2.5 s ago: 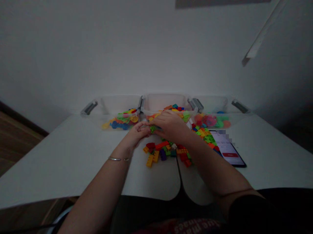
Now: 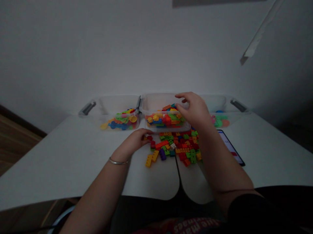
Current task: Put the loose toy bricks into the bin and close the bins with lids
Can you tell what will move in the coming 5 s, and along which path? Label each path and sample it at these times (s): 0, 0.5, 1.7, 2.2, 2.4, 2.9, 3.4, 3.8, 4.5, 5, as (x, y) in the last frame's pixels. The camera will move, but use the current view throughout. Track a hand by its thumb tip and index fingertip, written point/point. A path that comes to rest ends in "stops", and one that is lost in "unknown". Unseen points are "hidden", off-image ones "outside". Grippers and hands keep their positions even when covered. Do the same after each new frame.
small yellow brick: hidden hidden (161, 117) (183, 102) (181, 106) hidden hidden hidden hidden hidden
small red brick: (149, 138) (151, 139) (151, 139) (151, 139) (151, 139) (151, 139) (150, 134) (151, 130) (152, 131) (171, 104)
left hand: (151, 141)/(153, 135) (153, 131)/(149, 120) (152, 132)/(150, 122) (149, 134)/(151, 131) (148, 138)/(152, 133) (150, 140)/(154, 136) (152, 135)/(153, 132) (155, 131)/(152, 124) (154, 131)/(154, 122) (151, 128)/(151, 124)
right hand: (177, 104)/(174, 97) (156, 125)/(152, 122) (161, 119)/(159, 114) (184, 104)/(184, 101) (183, 105)/(181, 105) (175, 107)/(177, 112) (174, 105)/(171, 102) (157, 127)/(151, 124) (152, 133)/(147, 131) (170, 108)/(166, 101)

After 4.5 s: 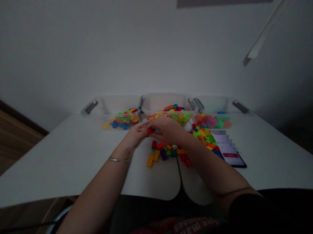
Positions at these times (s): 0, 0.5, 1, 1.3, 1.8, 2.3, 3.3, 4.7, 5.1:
small red brick: (150, 131) (169, 104) (179, 106) hidden hidden hidden hidden hidden hidden
small red brick: (154, 144) (154, 144) (154, 144) (152, 144) (152, 139) (152, 138) (156, 132) hidden hidden
left hand: (152, 131)/(153, 122) (150, 129)/(150, 124) (153, 139)/(153, 135) (153, 144)/(156, 138) (153, 145)/(157, 139) (153, 144)/(156, 137) (156, 139)/(153, 127) (151, 133)/(149, 128) (152, 132)/(147, 123)
right hand: (150, 133)/(146, 131) (169, 109)/(165, 101) (181, 106)/(177, 107) (175, 108)/(175, 113) (172, 107)/(170, 107) (156, 133)/(152, 131) (156, 133)/(152, 131) (173, 106)/(174, 110) (160, 121)/(154, 119)

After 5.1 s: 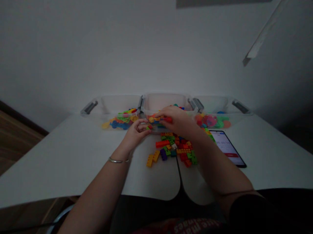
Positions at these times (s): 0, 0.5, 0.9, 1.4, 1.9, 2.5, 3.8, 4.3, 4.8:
small lime green brick: (148, 128) (150, 128) (151, 129) (153, 129) (152, 130) (153, 131) (163, 113) hidden hidden
left hand: (153, 132)/(148, 123) (155, 133)/(149, 123) (155, 131)/(151, 123) (154, 132)/(150, 127) (153, 135)/(150, 129) (154, 132)/(152, 128) (156, 136)/(158, 127) (156, 154)/(161, 137) (155, 162)/(164, 143)
right hand: (161, 121)/(154, 119) (155, 131)/(150, 130) (155, 130)/(153, 129) (169, 113)/(164, 112) (181, 107)/(178, 108) (177, 104)/(172, 105) (165, 113)/(161, 113) (177, 109)/(176, 113) (164, 116)/(168, 111)

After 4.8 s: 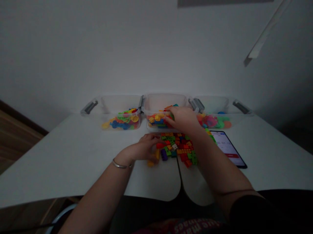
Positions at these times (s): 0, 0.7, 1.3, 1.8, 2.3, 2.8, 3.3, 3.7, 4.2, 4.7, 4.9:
long orange brick: (161, 145) (160, 141) (160, 140) (160, 140) (160, 139) (159, 137) (158, 136) (165, 117) (182, 106) hidden hidden
long yellow brick: (157, 155) (153, 142) (153, 141) (154, 140) stops
long yellow brick: (151, 162) (140, 157) (147, 145) (150, 141) stops
left hand: (156, 162)/(164, 143) (151, 151)/(154, 138) (150, 150)/(151, 142) (154, 146)/(158, 135) (152, 142)/(154, 135) stops
right hand: (165, 116)/(168, 112) (165, 118)/(166, 111) (166, 118)/(167, 112) (166, 115)/(164, 110) (159, 139)/(159, 136) (159, 140)/(162, 135) (158, 137)/(161, 135) (164, 121)/(168, 119) (182, 107)/(183, 105) (172, 109)/(176, 116) (173, 109)/(174, 112)

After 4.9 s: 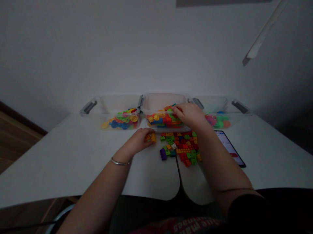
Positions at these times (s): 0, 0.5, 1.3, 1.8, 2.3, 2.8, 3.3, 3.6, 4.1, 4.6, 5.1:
long yellow brick: (153, 138) (156, 130) (152, 123) (169, 105) hidden hidden hidden hidden hidden hidden hidden
long yellow brick: (149, 138) hidden hidden hidden (147, 137) (148, 138) (152, 134) (156, 132) (154, 135) (160, 129) (181, 108)
left hand: (152, 142)/(155, 133) (154, 134)/(154, 125) (153, 129)/(148, 120) (151, 133)/(153, 129) (151, 139)/(153, 134) (150, 142)/(153, 136) (153, 137)/(155, 129) (156, 134)/(156, 125) (155, 135)/(156, 125) (155, 134)/(157, 128) (153, 137)/(161, 135)
right hand: (172, 108)/(173, 111) (165, 110)/(163, 109) (153, 129)/(156, 123) (172, 107)/(170, 105) (183, 108)/(182, 110) (172, 109)/(175, 114) (172, 108)/(169, 105) (161, 120)/(158, 120) (155, 134)/(151, 134) (164, 125)/(161, 125) (184, 105)/(180, 104)

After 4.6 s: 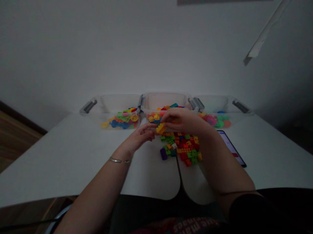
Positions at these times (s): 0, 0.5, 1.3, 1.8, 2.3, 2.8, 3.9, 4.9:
long yellow brick: (160, 128) (181, 107) hidden hidden hidden hidden hidden hidden
small lime green brick: (163, 138) (163, 138) (161, 139) (157, 140) (156, 135) (156, 132) (153, 130) (153, 130)
left hand: (155, 133)/(157, 127) (153, 137)/(161, 135) (156, 141)/(164, 138) (155, 143)/(159, 136) (158, 138)/(156, 130) (157, 134)/(154, 126) (154, 132)/(150, 126) (154, 131)/(151, 127)
right hand: (164, 125)/(161, 124) (184, 104)/(180, 103) (169, 111)/(172, 115) (168, 110)/(166, 108) (160, 126)/(156, 125) (157, 134)/(151, 130) (171, 112)/(171, 109) (173, 107)/(172, 106)

